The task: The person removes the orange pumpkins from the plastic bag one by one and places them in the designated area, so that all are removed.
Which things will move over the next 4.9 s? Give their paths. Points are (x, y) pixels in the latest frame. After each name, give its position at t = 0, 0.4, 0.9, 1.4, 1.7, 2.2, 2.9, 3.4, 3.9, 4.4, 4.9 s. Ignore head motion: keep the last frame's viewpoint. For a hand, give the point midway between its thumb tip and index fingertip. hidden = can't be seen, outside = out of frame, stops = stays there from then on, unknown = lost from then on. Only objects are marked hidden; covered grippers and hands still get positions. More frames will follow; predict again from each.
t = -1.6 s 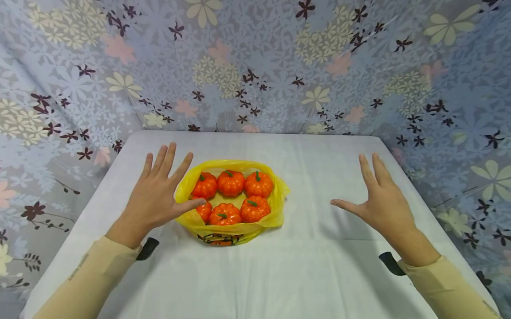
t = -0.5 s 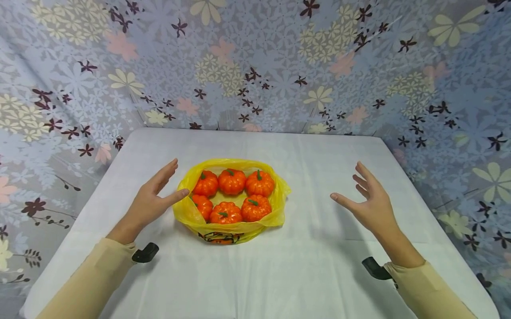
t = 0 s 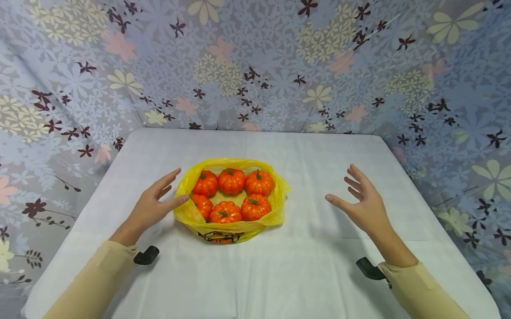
small orange pumpkin: (256, 208) (256, 208) (256, 208) (256, 208) (256, 208) (256, 208) (256, 208) (256, 208) (257, 208) (257, 202) (278, 187)
right hand: (344, 179) (336, 182) (322, 180) (304, 182) (290, 186) (274, 194) (264, 201) (263, 207) (263, 208) (265, 201) (285, 188)

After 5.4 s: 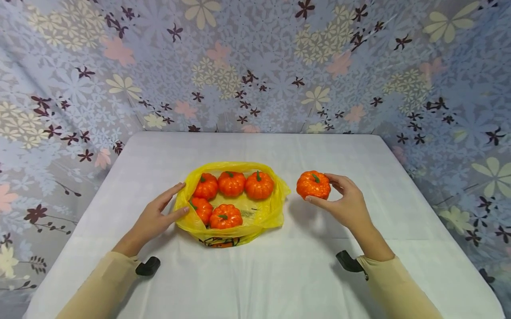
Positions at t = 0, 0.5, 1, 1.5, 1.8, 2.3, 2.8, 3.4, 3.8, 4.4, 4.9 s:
small orange pumpkin: (313, 186) (353, 195) (381, 211) (381, 214) stops
right hand: (321, 187) (362, 195) (391, 209) (392, 211) (389, 212) (393, 200) (386, 185) (345, 180) (318, 182) (295, 183) (283, 185)

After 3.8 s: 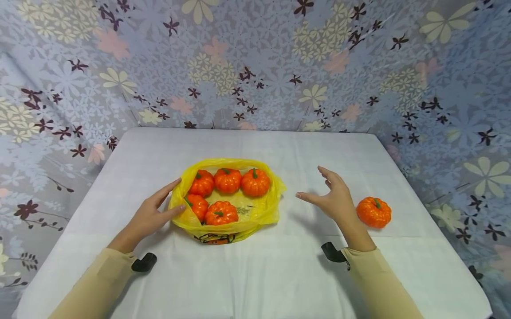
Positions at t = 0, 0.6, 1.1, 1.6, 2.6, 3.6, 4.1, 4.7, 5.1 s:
small orange pumpkin with long stem: (255, 183) (255, 183) (255, 183) (255, 183) (255, 182) (263, 174) (285, 175) (313, 189) (324, 197)
right hand: (314, 180) (291, 181) (279, 183) (269, 184) (261, 184) (272, 175) (293, 175) (322, 189) (333, 197)

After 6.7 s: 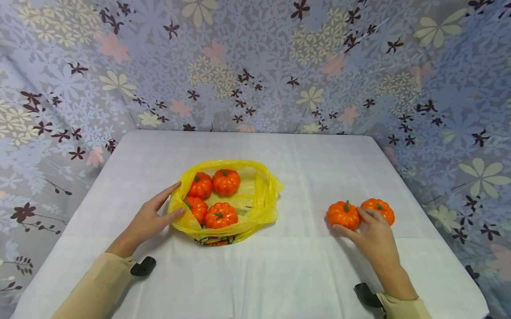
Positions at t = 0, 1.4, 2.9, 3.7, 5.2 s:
right hand: (352, 218) (344, 202) (276, 196) (253, 197) (229, 214)

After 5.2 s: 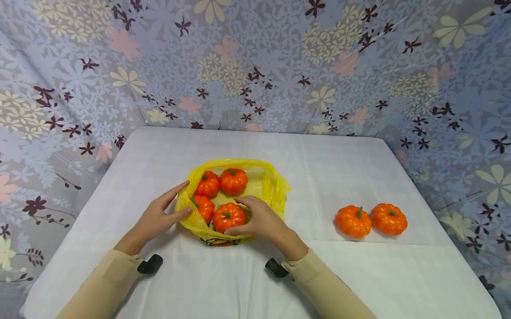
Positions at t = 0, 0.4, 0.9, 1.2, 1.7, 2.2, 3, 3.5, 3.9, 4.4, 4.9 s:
small orange pumpkin: (229, 218) (229, 219) (228, 218) (229, 215) (233, 205) (250, 193) (295, 177) (321, 174) (335, 174) (370, 175) (387, 182)
right hand: (237, 215) (234, 217) (233, 215) (233, 213) (238, 203) (254, 191) (300, 175) (327, 171) (342, 169) (377, 169) (395, 177)

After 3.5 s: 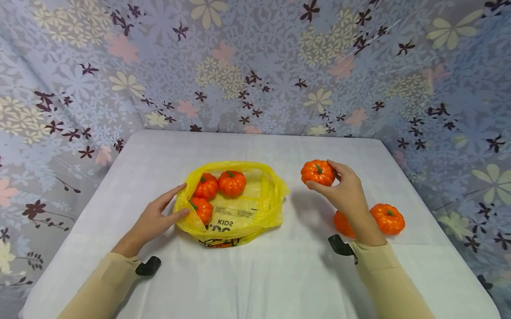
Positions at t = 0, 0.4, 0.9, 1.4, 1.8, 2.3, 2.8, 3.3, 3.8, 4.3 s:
small orange pumpkin: (318, 175) (332, 174) (367, 175) (384, 182) (383, 186) (380, 191) (377, 190) stops
right hand: (324, 171) (338, 169) (374, 169) (391, 177) (393, 182) (386, 189) (385, 187) (391, 174) (382, 167) (360, 162)

